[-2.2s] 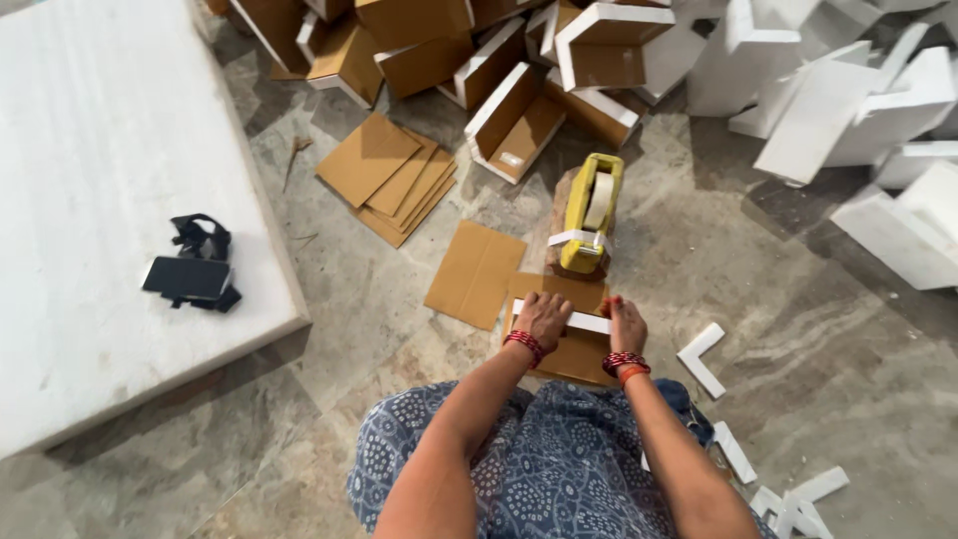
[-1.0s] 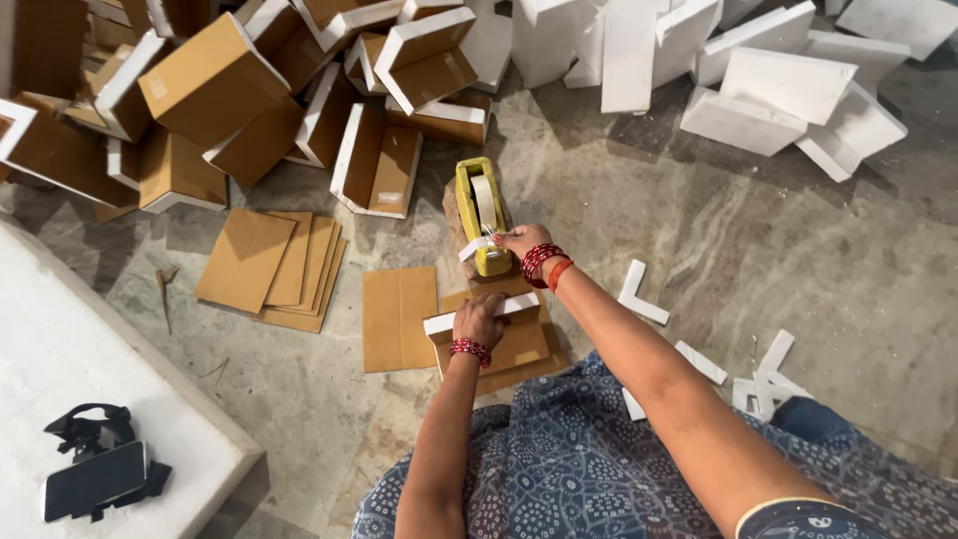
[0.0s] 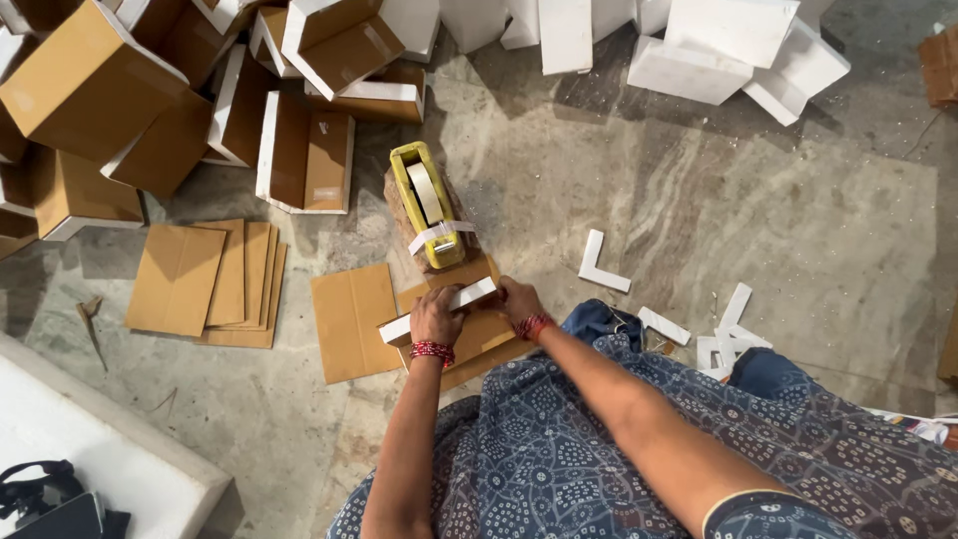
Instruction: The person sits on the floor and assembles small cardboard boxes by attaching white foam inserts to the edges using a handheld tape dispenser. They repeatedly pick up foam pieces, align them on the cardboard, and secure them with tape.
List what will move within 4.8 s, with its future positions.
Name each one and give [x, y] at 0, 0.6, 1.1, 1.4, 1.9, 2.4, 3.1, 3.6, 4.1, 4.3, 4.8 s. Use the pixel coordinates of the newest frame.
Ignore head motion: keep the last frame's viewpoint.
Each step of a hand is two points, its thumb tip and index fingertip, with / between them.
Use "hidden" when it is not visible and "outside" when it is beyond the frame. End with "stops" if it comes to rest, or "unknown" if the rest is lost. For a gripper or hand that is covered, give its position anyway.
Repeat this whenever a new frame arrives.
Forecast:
L-shaped foam corner lined with cardboard: [446, 323] [448, 328] [450, 334] [451, 321] [446, 330] [464, 315] [503, 312] [508, 302] [514, 307] stops
left hand: [465, 314]/[459, 292] [465, 315]/[458, 292] [472, 320]/[466, 299] [472, 309]/[467, 289] [474, 314]/[468, 290] [431, 322]/[419, 300] [471, 317]/[457, 294] [472, 310]/[459, 288] [469, 318]/[465, 292] [469, 320]/[464, 293] [478, 321]/[465, 301]
right hand: [494, 302]/[499, 294] [457, 260]/[456, 263] [471, 288]/[480, 288] [498, 294]/[504, 286] [484, 301]/[474, 285] [499, 280]/[489, 271] [424, 238]/[441, 241] [477, 331]/[475, 332] [470, 332]/[470, 338] [478, 327]/[477, 331] [481, 328]/[477, 330]

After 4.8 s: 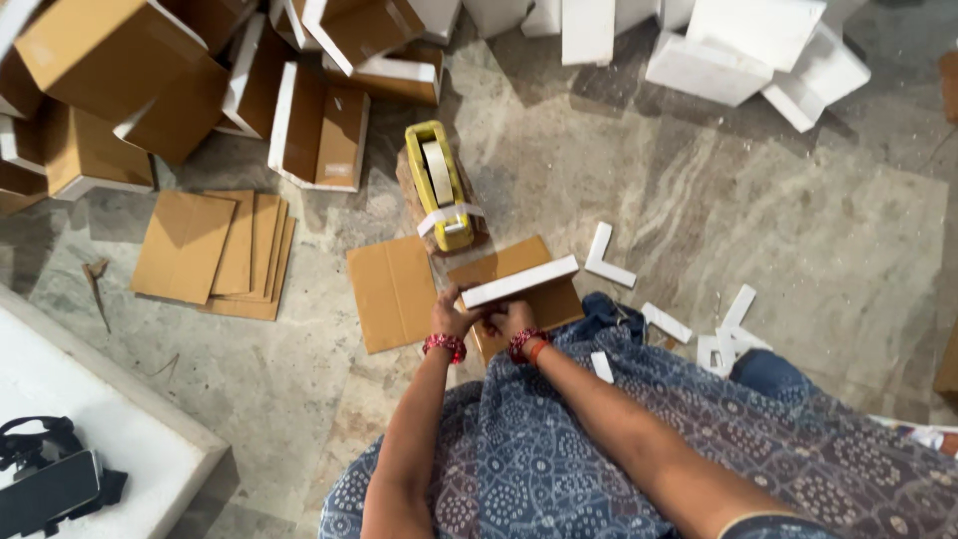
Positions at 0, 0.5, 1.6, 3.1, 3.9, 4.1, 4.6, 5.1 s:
L-shaped foam corner lined with cardboard: [522, 296] [515, 303] [514, 301] [447, 312] [451, 305] [452, 305] [445, 308] [458, 311]
left hand: [485, 307]/[473, 286] [476, 304]/[463, 288] [486, 308]/[465, 290] [454, 297]/[459, 274] [461, 289]/[467, 265] [462, 292]/[467, 269] [452, 297]/[468, 273] [467, 296]/[476, 275]
right hand: [487, 315]/[483, 317] [454, 247]/[456, 250] [469, 283]/[474, 283] [465, 221]/[474, 219] [499, 296]/[505, 289] [493, 288]/[506, 281] [471, 240]/[474, 248] [469, 260]/[476, 254]

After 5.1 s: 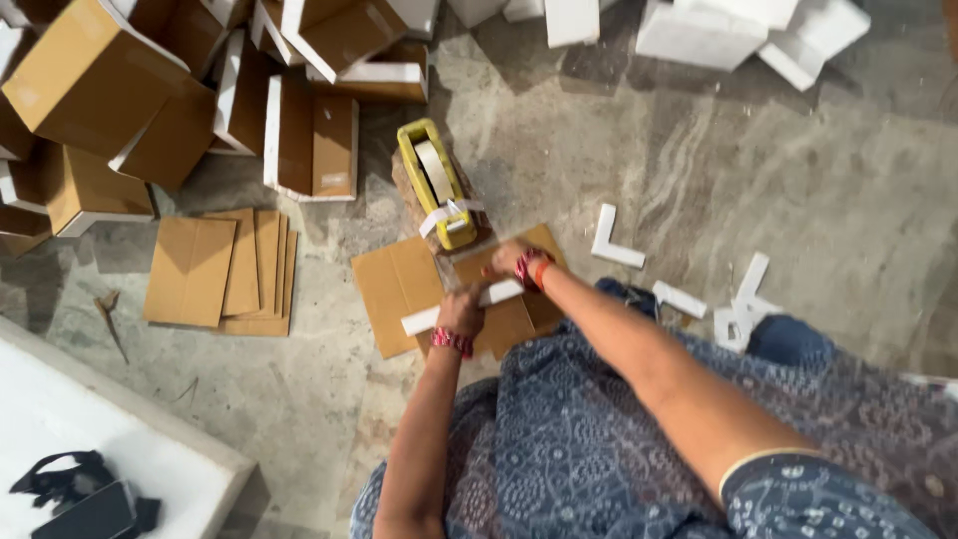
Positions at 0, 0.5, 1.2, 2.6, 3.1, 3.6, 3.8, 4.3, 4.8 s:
L-shaped foam corner lined with cardboard: [470, 317] [471, 322] [484, 308] [537, 279] [537, 284] [536, 296] [544, 300] [544, 298] [538, 308]
left hand: [478, 302]/[486, 281] [484, 311]/[483, 294] [452, 313]/[441, 292] [486, 299]/[487, 272] [500, 301]/[489, 280] [505, 309]/[490, 288] [510, 308]/[494, 293] [511, 307]/[496, 287] [515, 315]/[495, 304]
right hand: [479, 266]/[487, 259] [508, 290]/[507, 272] [522, 301]/[511, 262] [499, 300]/[496, 301] [505, 309]/[510, 309] [472, 251]/[478, 253] [485, 280]/[491, 281] [497, 283]/[508, 283] [545, 297]/[541, 274]

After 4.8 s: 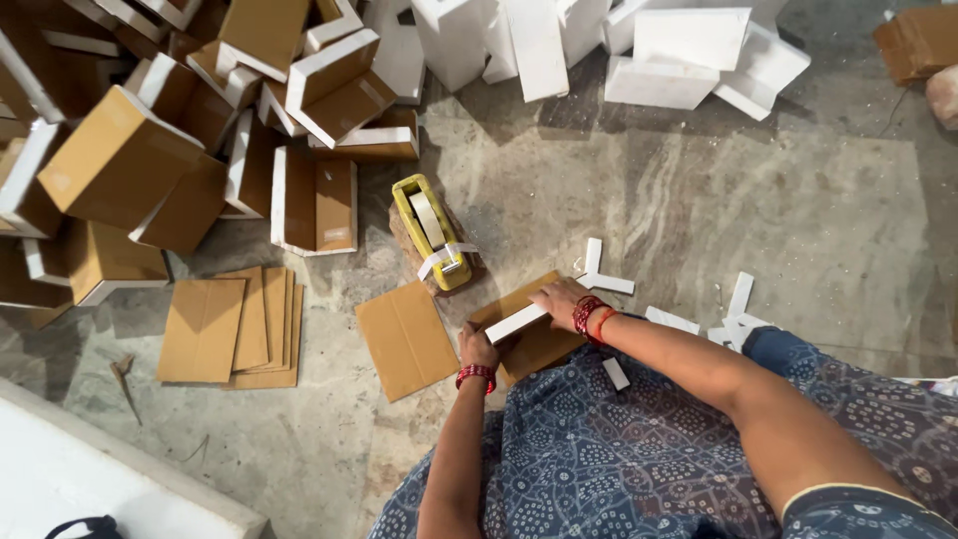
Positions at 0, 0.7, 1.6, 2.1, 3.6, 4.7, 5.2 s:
creased brown cardboard sheet: [406, 340] [396, 329] [381, 330] [398, 324] [451, 363] [449, 227] [816, 325]
white L-shaped foam corner: [536, 48] [536, 48] [506, 46] [573, 214] [592, 394] [597, 387] [608, 386]
left hand: [511, 339]/[491, 330] [424, 356]/[365, 340] [432, 352]/[357, 345] [434, 351]/[366, 350] [465, 368]/[422, 373] [448, 285]/[446, 273] [542, 337]/[538, 277]
right hand: [538, 318]/[531, 296] [577, 49]/[565, 16] [507, 111]/[525, 54] [610, 247]/[586, 201] [627, 370]/[607, 362] [629, 363]/[610, 352] [637, 366]/[610, 349]

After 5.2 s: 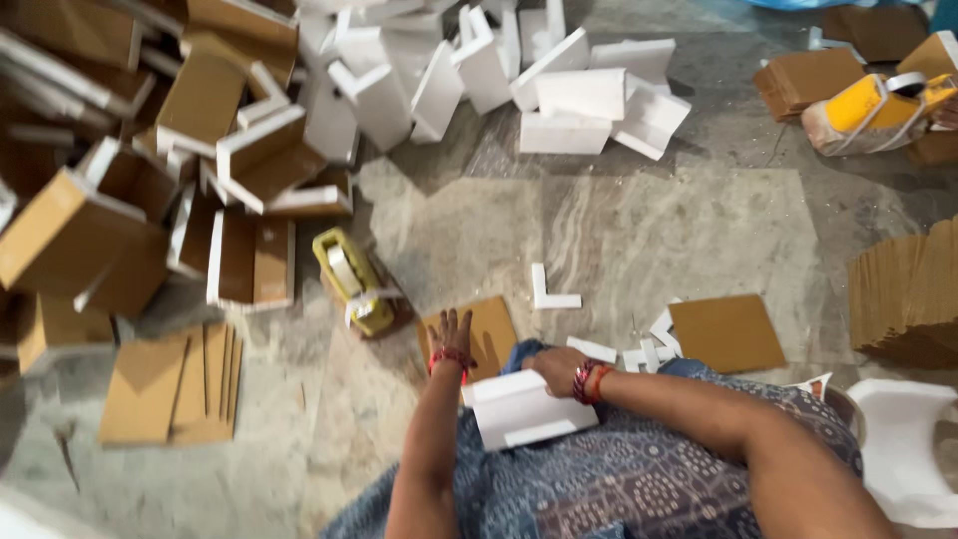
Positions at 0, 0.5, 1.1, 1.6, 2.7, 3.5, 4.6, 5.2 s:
brown cardboard sheet: [470, 338] [476, 354] [400, 382] [386, 367] [389, 372] [412, 350] [420, 352] [449, 352]
white L-shaped foam corner: [528, 409] [528, 404] [487, 303] [406, 413] [404, 400] [417, 385] [425, 387] [412, 379]
left hand: [474, 367]/[468, 309] [462, 374]/[456, 312] [362, 383]/[354, 352] [347, 370]/[355, 351] [380, 405]/[373, 384] [386, 400]/[381, 375] [393, 390]/[393, 363] [387, 381]/[381, 355]
right hand: [551, 388]/[527, 373] [552, 385]/[528, 365] [516, 304]/[519, 271] [427, 382]/[411, 382] [411, 368]/[395, 357] [424, 365]/[427, 338] [463, 345]/[442, 335] [735, 356]/[726, 306]

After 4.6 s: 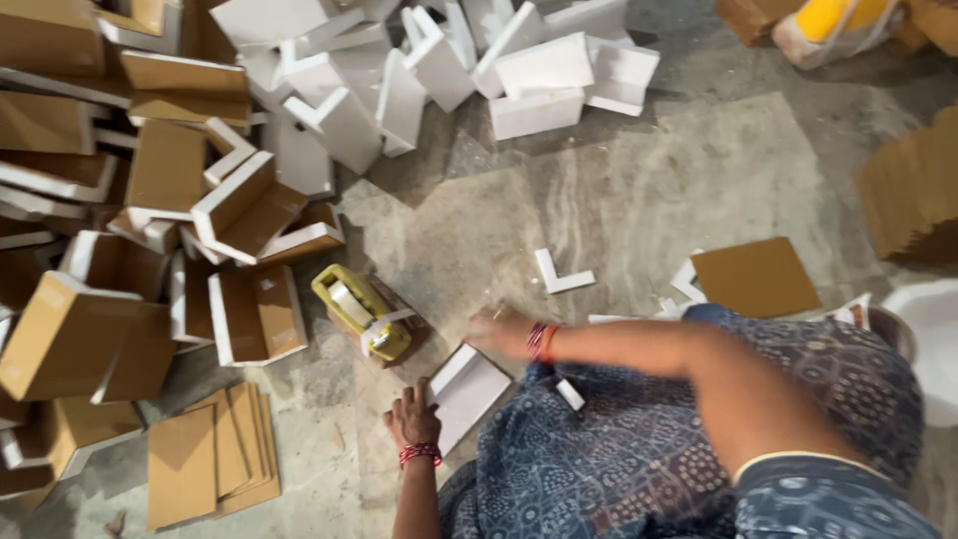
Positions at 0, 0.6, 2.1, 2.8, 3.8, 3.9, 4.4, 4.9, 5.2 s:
creased brown cardboard sheet: [754, 279] [732, 271] [544, 266] [459, 398] [456, 393] [456, 395] [452, 408] [448, 411] [442, 406]
brown cardboard sheet: [448, 361] [475, 352] [433, 352] [433, 358] [435, 351] [433, 352] [446, 349] [435, 350] [412, 374]
white L-shaped foam corner: [463, 394] [448, 389] [459, 380] [432, 377] [436, 371] [434, 373] [411, 413] [408, 421] [412, 393]
left hand: [432, 406]/[425, 380] [424, 398]/[411, 375] [432, 397]/[417, 370] [434, 395]/[424, 369] [422, 405]/[410, 379] [429, 408]/[410, 381] [423, 398]/[418, 383] [420, 395]/[416, 384] [411, 415]/[370, 371]
right hand: [487, 343]/[464, 339] [756, 274]/[733, 228] [565, 261]/[566, 238] [452, 377]/[449, 373] [474, 360]/[463, 322] [473, 365]/[462, 330] [461, 381]/[453, 352] [433, 369]/[419, 371] [441, 348]/[423, 351]

